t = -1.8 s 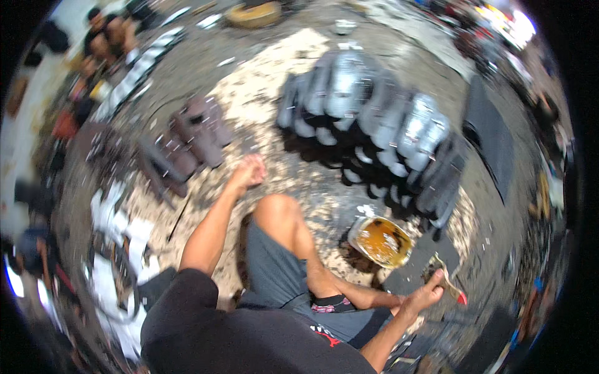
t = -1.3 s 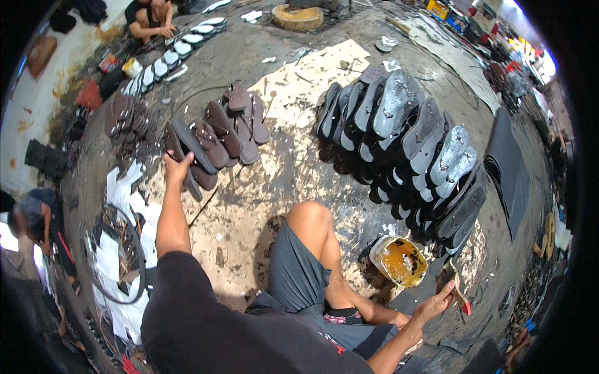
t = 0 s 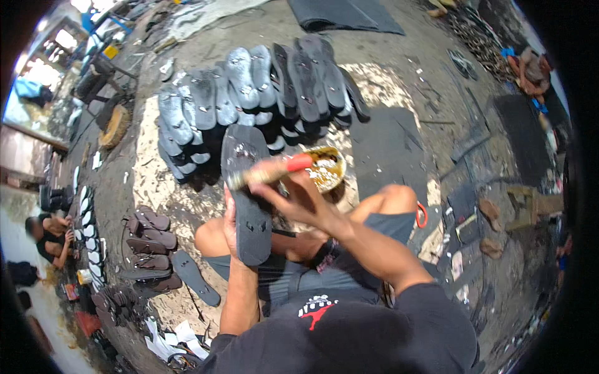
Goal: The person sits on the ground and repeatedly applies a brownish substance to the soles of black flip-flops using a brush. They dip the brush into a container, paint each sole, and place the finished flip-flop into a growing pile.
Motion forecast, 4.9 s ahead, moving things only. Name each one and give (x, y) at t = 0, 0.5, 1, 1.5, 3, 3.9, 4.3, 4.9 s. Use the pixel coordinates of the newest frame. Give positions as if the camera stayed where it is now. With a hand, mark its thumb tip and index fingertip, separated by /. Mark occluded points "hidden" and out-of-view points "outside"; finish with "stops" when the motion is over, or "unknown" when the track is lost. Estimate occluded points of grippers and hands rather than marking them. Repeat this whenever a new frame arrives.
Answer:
red-tipped glue brush: (267, 172) (310, 107) (272, 214) (251, 214) (341, 146) (356, 103) (275, 136) (272, 131)
black flip-flop: (247, 194) (247, 198) (218, 167) (185, 176) (230, 76) stops
black flip-flop: (196, 278) (196, 278) (196, 278) (196, 278) (196, 278) (208, 199) (258, 199) (242, 199)
left hand: (232, 206)/(237, 183) (220, 217)/(237, 191) (200, 179)/(215, 153) (168, 186)/(174, 164) (203, 281)/(197, 283) (193, 214)/(196, 193) (227, 206)/(238, 182) (207, 201)/(230, 176)
right hand: (254, 176)/(255, 163) (279, 123)/(278, 114) (254, 236)/(249, 221) (243, 230)/(236, 217) (332, 154)/(329, 148) (335, 102)/(329, 104) (257, 161)/(258, 146) (255, 159)/(253, 148)

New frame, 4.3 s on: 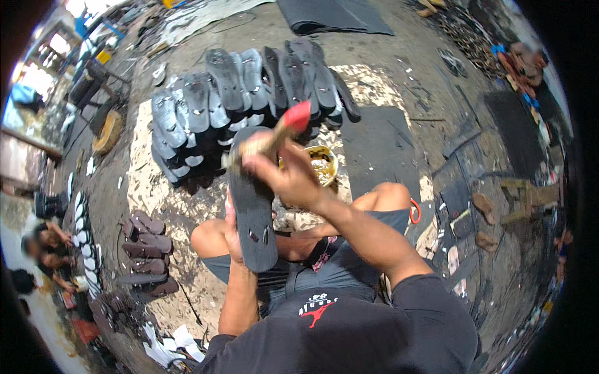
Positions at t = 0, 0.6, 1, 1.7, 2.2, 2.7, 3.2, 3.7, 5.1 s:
red-tipped glue brush: (270, 137) (267, 132) (263, 194) (233, 144) (357, 129) (388, 147) (426, 162) (387, 137) (280, 179)
black flip-flop: (253, 201) (237, 201) (232, 173) (223, 189) (161, 228) (174, 139) (167, 118) stops
black flip-flop: hidden hidden hidden hidden hidden hidden hidden (138, 248) (257, 182)
left hand: (222, 208)/(233, 184) (203, 203)/(225, 179) (205, 184)/(210, 158) (190, 192)/(194, 169) (148, 241)/(162, 224) (172, 191)/(169, 184) (256, 109)/(253, 104) (144, 242)/(144, 257) (229, 195)/(242, 174)
right hand: (252, 162)/(253, 147) (250, 160)/(248, 150) (249, 212)/(247, 197) (223, 176)/(222, 161) (330, 136)/(332, 128) (373, 146)/(371, 142) (417, 157)/(415, 154) (379, 135)/(377, 132) (268, 182)/(267, 170)

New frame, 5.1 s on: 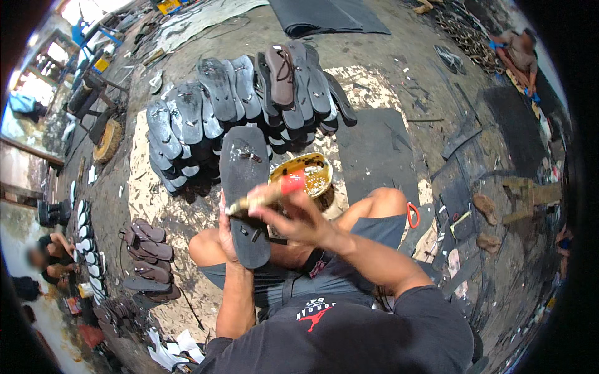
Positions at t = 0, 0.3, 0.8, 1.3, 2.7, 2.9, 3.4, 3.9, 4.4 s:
red-tipped glue brush: (266, 194) (288, 132) (262, 217) (239, 221) (421, 147) (427, 157) (365, 135) (298, 176) (372, 127)
black flip-flop: (246, 196) (247, 205) (205, 180) (208, 172) (238, 77) (257, 76) stops
black flip-flop: (145, 284) (145, 284) (145, 284) (145, 284) (145, 284) (145, 284) (151, 285) (169, 280) (163, 253)
left hand: (221, 209)/(234, 187) (218, 226)/(228, 201) (185, 194)/(189, 170) (186, 190)/(195, 166) (245, 110)/(240, 107) (221, 138)/(220, 129) (157, 283)/(157, 296) (191, 295)/(175, 296) (186, 268)/(166, 258)
right hand: (254, 198)/(253, 186) (271, 140)/(270, 133) (251, 233)/(245, 220) (236, 233)/(231, 220) (414, 147)/(411, 140) (421, 152)/(416, 152) (355, 134)/(356, 135) (298, 182)/(295, 173) (363, 135)/(363, 126)

